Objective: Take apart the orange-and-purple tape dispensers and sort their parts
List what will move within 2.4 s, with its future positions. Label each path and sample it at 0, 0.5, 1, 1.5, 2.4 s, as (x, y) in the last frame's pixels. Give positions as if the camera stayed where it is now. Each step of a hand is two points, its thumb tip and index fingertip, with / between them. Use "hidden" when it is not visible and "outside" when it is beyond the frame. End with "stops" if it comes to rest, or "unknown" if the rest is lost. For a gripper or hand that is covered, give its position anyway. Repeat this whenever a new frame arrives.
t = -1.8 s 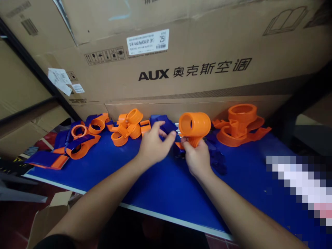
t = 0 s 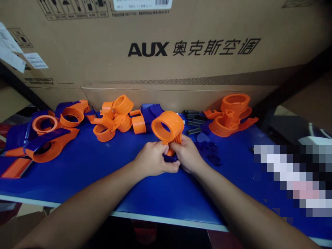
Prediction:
orange tape dispenser body: (169, 130) (195, 119) (234, 114) (283, 101) (251, 103)
small purple side cap: (170, 158) (166, 151) (162, 145) (180, 143) hidden
black roller: hidden (180, 147) (195, 137) (225, 128) (212, 134)
left hand: (177, 161)/(164, 155) (173, 153)/(169, 154) (171, 145)/(167, 145) (180, 146)/(177, 146) (215, 143)/(211, 124)
right hand: (169, 142)/(168, 139) (181, 132)/(183, 130) (205, 125)/(210, 121) (239, 114)/(245, 112) (223, 120)/(227, 115)

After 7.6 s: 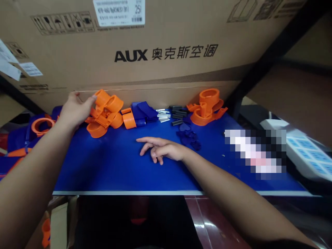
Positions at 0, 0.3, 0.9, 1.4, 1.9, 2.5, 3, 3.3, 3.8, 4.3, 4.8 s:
left hand: (94, 98)/(76, 94) (103, 118)/(81, 98) (156, 145)/(162, 133) (139, 129)/(142, 118) (137, 127)/(141, 120) (137, 129)/(142, 123) (138, 131)/(142, 126) (137, 131)/(141, 127) (136, 130)/(137, 134) (136, 130)/(134, 134) (137, 131)/(132, 138)
right hand: (152, 155)/(137, 140) (152, 154)/(137, 140) (159, 154)/(151, 150) (133, 150)/(132, 151) (124, 149)/(130, 151) (123, 151)/(130, 148) (124, 153)/(132, 150) (124, 153)/(129, 150) (125, 154)/(126, 149) (125, 153)/(122, 148) (125, 152)/(123, 148)

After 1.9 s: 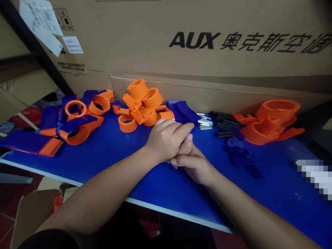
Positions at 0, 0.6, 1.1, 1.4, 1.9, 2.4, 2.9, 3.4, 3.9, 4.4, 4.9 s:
left hand: (190, 134)/(193, 126) (194, 138)/(196, 130) (195, 141)/(196, 134) (192, 141)/(195, 135) (190, 138)/(184, 141) (190, 138)/(184, 142) (189, 139)/(179, 146) (190, 140)/(179, 148) (190, 140)/(179, 149) (163, 116)/(160, 109) (77, 126)/(57, 118)
right hand: (170, 159)/(176, 163) (172, 162)/(181, 161) (173, 165)/(183, 165) (172, 165)/(179, 163) (170, 165)/(172, 159) (171, 165)/(168, 157) (170, 163)/(168, 157) (161, 164)/(162, 154) (160, 165)/(161, 154) (161, 162)/(160, 145) (160, 164)/(159, 147)

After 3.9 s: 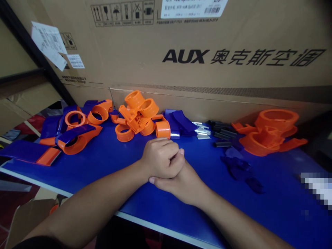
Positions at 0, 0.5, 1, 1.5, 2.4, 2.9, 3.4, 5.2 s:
orange tape dispenser body: (79, 140) (79, 140) (82, 139) (79, 148) (191, 175) (195, 182) (199, 186) (223, 157)
curved purple dispenser cover: (75, 133) (75, 133) (76, 131) (74, 138) (178, 165) hidden hidden (178, 144)
left hand: (182, 152)/(172, 160) (152, 128)/(150, 121) (74, 136)/(56, 128) (71, 143)/(61, 136) (181, 187)/(179, 171) (187, 155)/(190, 155) (185, 155)/(183, 159) (176, 133)/(176, 126)
right hand: (152, 177)/(154, 165) (153, 174)/(153, 156) (151, 177)/(151, 159) (153, 174)/(153, 157) (193, 130)/(177, 144) (187, 135)/(177, 148) (181, 141)/(183, 156) (234, 114)/(220, 128)

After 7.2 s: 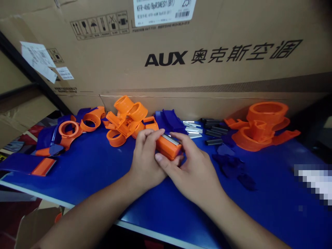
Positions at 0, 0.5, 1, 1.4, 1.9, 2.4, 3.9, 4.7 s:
orange tape dispenser body: (169, 149) (181, 168) (186, 173) (190, 174) (194, 175) (195, 181) (208, 188) (188, 180)
small purple side cap: hidden (175, 154) (177, 154) (171, 163) (171, 161) hidden hidden hidden
left hand: (175, 154)/(165, 130) (173, 157)/(178, 140) (181, 166)/(181, 142) (173, 168)/(182, 141) (169, 166)/(181, 148) (161, 151)/(168, 133) (274, 140)/(257, 131) (185, 165)/(189, 146)
right hand: (158, 154)/(167, 135) (183, 136)/(183, 143) (181, 139)/(185, 145) (181, 141)/(182, 149) (181, 140)/(186, 150) (179, 142)/(185, 152) (179, 142)/(177, 149) (188, 140)/(185, 143)

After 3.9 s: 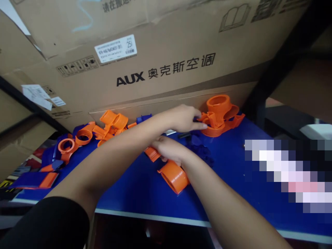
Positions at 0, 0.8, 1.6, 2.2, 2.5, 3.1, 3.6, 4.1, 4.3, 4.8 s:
orange tape dispenser body: (169, 169) (151, 165) (149, 167) (150, 167) (150, 167) (152, 175) (163, 163) (158, 161) (155, 161) (153, 162)
black roller: hidden (145, 147) (145, 147) (142, 146) (137, 143) (164, 127) hidden hidden hidden hidden
left hand: (206, 126)/(201, 121) (145, 154)/(145, 141) (147, 153)/(147, 144) (142, 148)/(143, 144) (132, 141)/(134, 139) (160, 129)/(159, 126) (184, 121)/(182, 120) (151, 146)/(152, 142) (151, 146)/(153, 144) (147, 142)/(150, 144)
right hand: (146, 140)/(146, 145) (149, 136)/(148, 140) (148, 138)/(146, 142) (149, 137)/(146, 141) (149, 139)/(147, 142) (144, 148)/(147, 153) (157, 134)/(159, 138) (154, 134)/(156, 138) (153, 133)/(156, 140) (152, 132)/(154, 139)

